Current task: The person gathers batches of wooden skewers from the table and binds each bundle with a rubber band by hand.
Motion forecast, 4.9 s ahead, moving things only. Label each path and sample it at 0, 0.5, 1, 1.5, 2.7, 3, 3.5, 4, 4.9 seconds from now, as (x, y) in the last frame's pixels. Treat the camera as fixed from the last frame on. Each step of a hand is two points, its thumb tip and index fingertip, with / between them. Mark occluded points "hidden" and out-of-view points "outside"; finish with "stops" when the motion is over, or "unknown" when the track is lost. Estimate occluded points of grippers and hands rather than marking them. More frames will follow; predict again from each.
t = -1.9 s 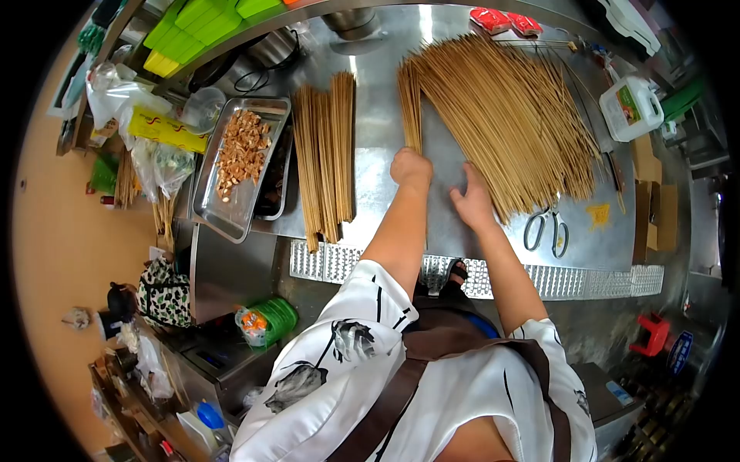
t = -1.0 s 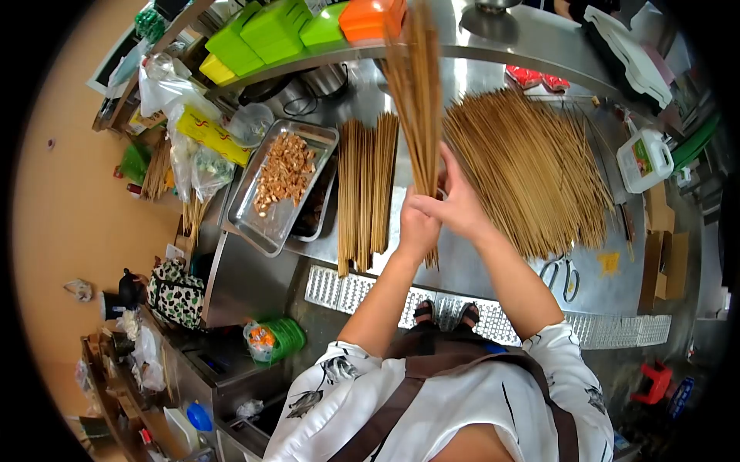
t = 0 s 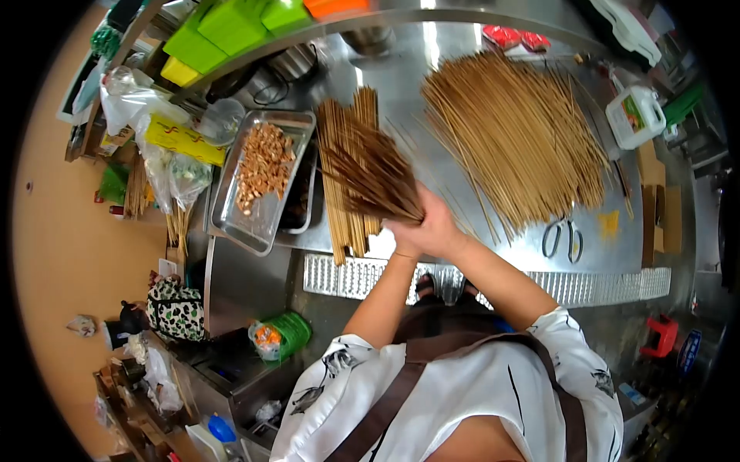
bundle of wooden skewers: (387, 191) (380, 191) (394, 204) (401, 197) (457, 146) (441, 183) (428, 153) (407, 190) (457, 201)
left hand: (415, 203)/(411, 190) (424, 235)/(416, 236) (434, 237)/(426, 239) (437, 232)/(437, 229) (448, 190)/(432, 157) (445, 196)/(438, 170) (450, 215)/(438, 195) (452, 272)/(443, 269) (485, 275)/(478, 271)
right hand: (389, 225)/(392, 184) (460, 206)/(469, 187) (477, 191)/(480, 185) (471, 195)/(472, 192) (419, 192)/(433, 138) (403, 206)/(408, 165) (408, 177)/(415, 164) (584, 219)/(582, 213) (627, 210)/(627, 209)

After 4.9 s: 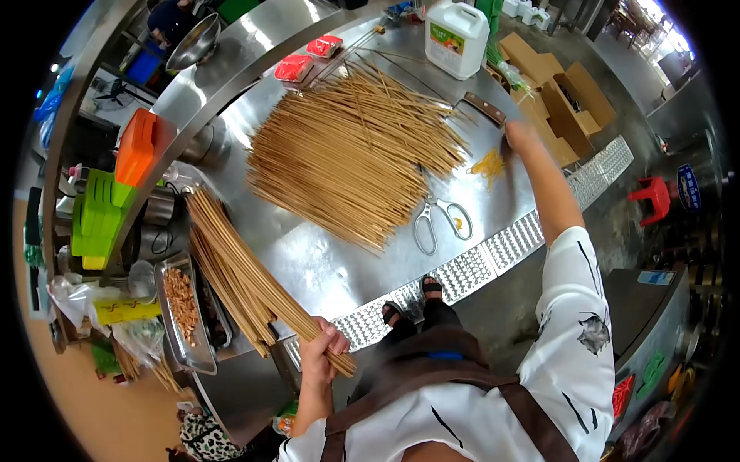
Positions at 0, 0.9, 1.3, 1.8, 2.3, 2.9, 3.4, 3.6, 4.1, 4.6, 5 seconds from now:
bundle of wooden skewers: (264, 286) (282, 262) (259, 272) (254, 276) (266, 271) (277, 297) (270, 298) (273, 295) (279, 284) (278, 282) (272, 291)
yellow rubber band: hidden (338, 307) (333, 335) hidden hidden (308, 350) (296, 364) (299, 347) (335, 333) (329, 329) (323, 342)
left hand: (329, 330)/(324, 328) (333, 301)/(333, 299) (313, 311)/(308, 308) (312, 302)/(308, 298) (316, 314)/(320, 312) (308, 353)/(294, 354) (277, 382)/(285, 387) (290, 358)/(285, 353) (324, 329)/(343, 324) (321, 321)/(331, 308) (323, 345)/(319, 317)
right hand: (510, 134)/(511, 133) (351, 312)/(348, 311) (341, 307)/(333, 320) (333, 333)/(336, 318) (316, 347)/(319, 347) (306, 341)/(306, 346) (302, 348)/(304, 351) (317, 347)/(319, 349) (322, 331)/(322, 338) (354, 343)/(353, 339) (340, 341)/(335, 339)

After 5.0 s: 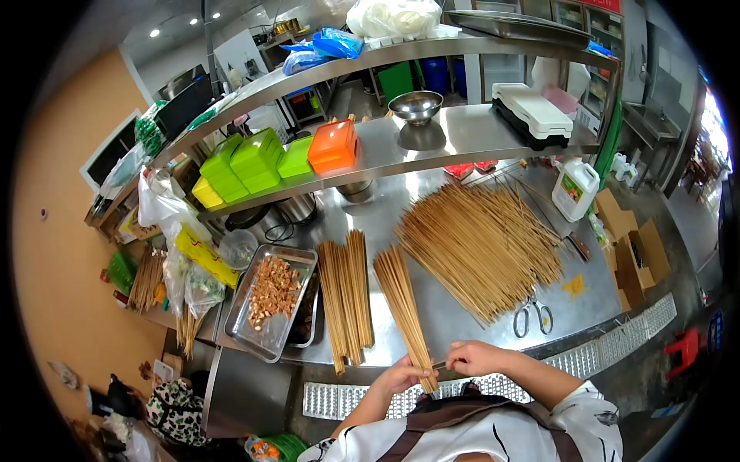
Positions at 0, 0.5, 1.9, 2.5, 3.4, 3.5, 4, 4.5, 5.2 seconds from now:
bundle of wooden skewers: (406, 315) (350, 299) (310, 347) (315, 367) (315, 348) (327, 336) (344, 293) stops
bundle of wooden skewers: hidden hidden hidden hidden hidden hidden hidden (438, 282) (411, 290)
yellow rubber band: (438, 365) (435, 337) (404, 336) (406, 329) (392, 333) (393, 331) hidden hidden hidden
left hand: (427, 372)/(430, 352) (433, 339)/(423, 324) (384, 331)/(380, 332) (375, 333)/(371, 333) (352, 328)/(357, 330) (352, 322)/(357, 324) (353, 320)/(339, 308) (440, 284)/(424, 289) (422, 287)/(419, 286)
right hand: (454, 367)/(448, 366) (430, 356)/(437, 334) (413, 344)/(407, 336) (409, 338)/(416, 311) (395, 339)/(395, 331) (400, 339)/(392, 326) (456, 300)/(466, 272) (448, 301)/(453, 294) (449, 286)/(460, 273)

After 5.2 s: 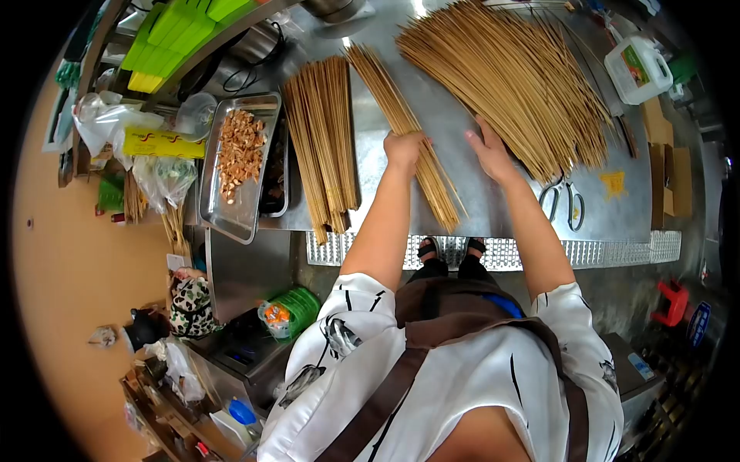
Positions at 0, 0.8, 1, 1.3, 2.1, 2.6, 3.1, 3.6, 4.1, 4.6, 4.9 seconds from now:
bundle of wooden skewers: (408, 136) (401, 76) (381, 124) (402, 152) (486, 227) (353, 225) (386, 202) (406, 191) (393, 197) (431, 175) (446, 162)
yellow rubber band: hidden hidden hidden hidden hidden hidden hidden (620, 190) (622, 197) (624, 203) (589, 225)
left hand: (423, 133)/(420, 130) (411, 132)/(386, 105) (416, 159)/(398, 135) (413, 171)/(403, 153) (453, 321)/(449, 311) (415, 286)/(407, 281) (439, 271)/(429, 266) (450, 263)/(441, 258) (445, 260)/(435, 253) (473, 250)/(466, 243) (486, 239)/(481, 234)
right hand: (462, 138)/(477, 119) (337, 124)/(344, 73) (355, 155)/(362, 138) (364, 176)/(366, 157) (487, 27)/(413, 67) (627, 147)/(625, 154) (622, 197)/(623, 195) (623, 199)/(620, 192) (627, 196)/(628, 198) (629, 196)/(637, 185) (598, 218)/(601, 200)

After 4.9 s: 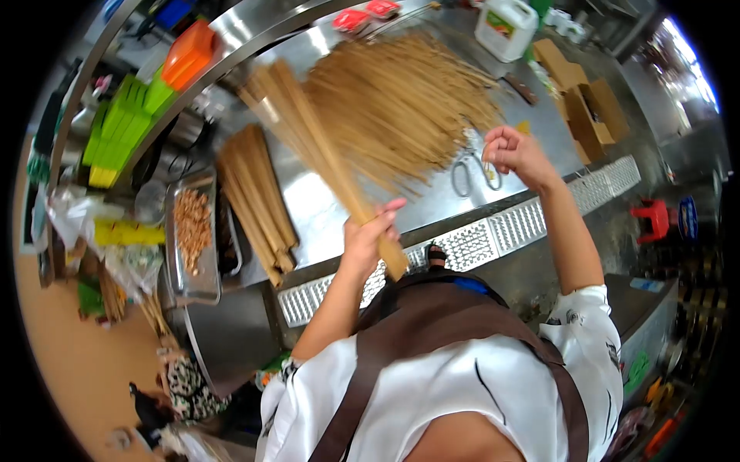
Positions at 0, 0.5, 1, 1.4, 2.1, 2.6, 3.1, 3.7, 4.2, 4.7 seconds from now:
bundle of wooden skewers: (332, 167) (320, 167) (296, 171) (297, 170) (302, 218) (294, 220) (305, 216) (309, 205) (308, 204) (227, 218)
yellow rubber band: (487, 167) (412, 196) (373, 220) (356, 245) (334, 277) (326, 275) (330, 265) (343, 271) (350, 262) (346, 221)
left hand: (390, 216)/(385, 214) (380, 205)/(370, 203) (362, 216)/(352, 214) (354, 238)/(348, 233) (336, 280)/(325, 279) (323, 283)/(319, 283) (327, 274)/(322, 268) (344, 232)/(353, 227) (349, 258)/(347, 243) (335, 228)/(317, 216)
right hand: (490, 157)/(488, 142) (433, 177)/(421, 165) (386, 257)/(377, 224) (354, 284)/(350, 283) (322, 268)/(322, 274) (314, 266)/(314, 273) (341, 262)/(344, 265) (362, 286)/(360, 294) (362, 245)/(357, 247) (354, 241)/(347, 213)

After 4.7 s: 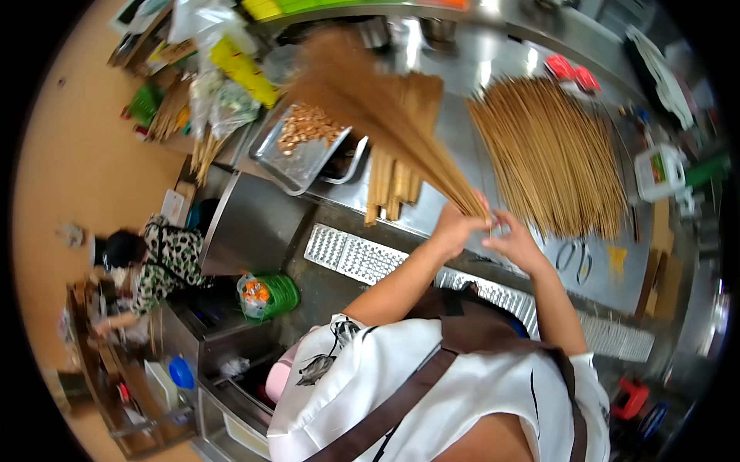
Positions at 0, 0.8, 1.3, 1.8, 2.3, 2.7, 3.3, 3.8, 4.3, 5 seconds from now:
bundle of wooden skewers: (399, 136) (417, 199) (427, 202) (389, 192) (441, 185) (496, 99) (354, 185) (379, 136) (436, 147) (446, 150)
yellow rubber band: (490, 223) (504, 208) (511, 233) (478, 261) (477, 281) hidden hidden hidden hidden hidden
left hand: (488, 223)/(482, 202) (460, 184)/(464, 192) (467, 199)/(473, 197) (472, 256)/(471, 251) (479, 290)/(479, 277) (466, 230)/(461, 217) (461, 195)/(454, 192) (421, 190)/(415, 183) (445, 177)/(444, 153) (511, 180)/(492, 174)
right hand: (486, 243)/(492, 217) (513, 227)/(507, 199) (538, 214)/(507, 185) (518, 255)/(496, 255) (497, 277)/(487, 261) (472, 238)/(472, 224) (484, 203)/(471, 194) (484, 229)/(505, 206) (510, 183)/(530, 164) (495, 204)/(504, 194)

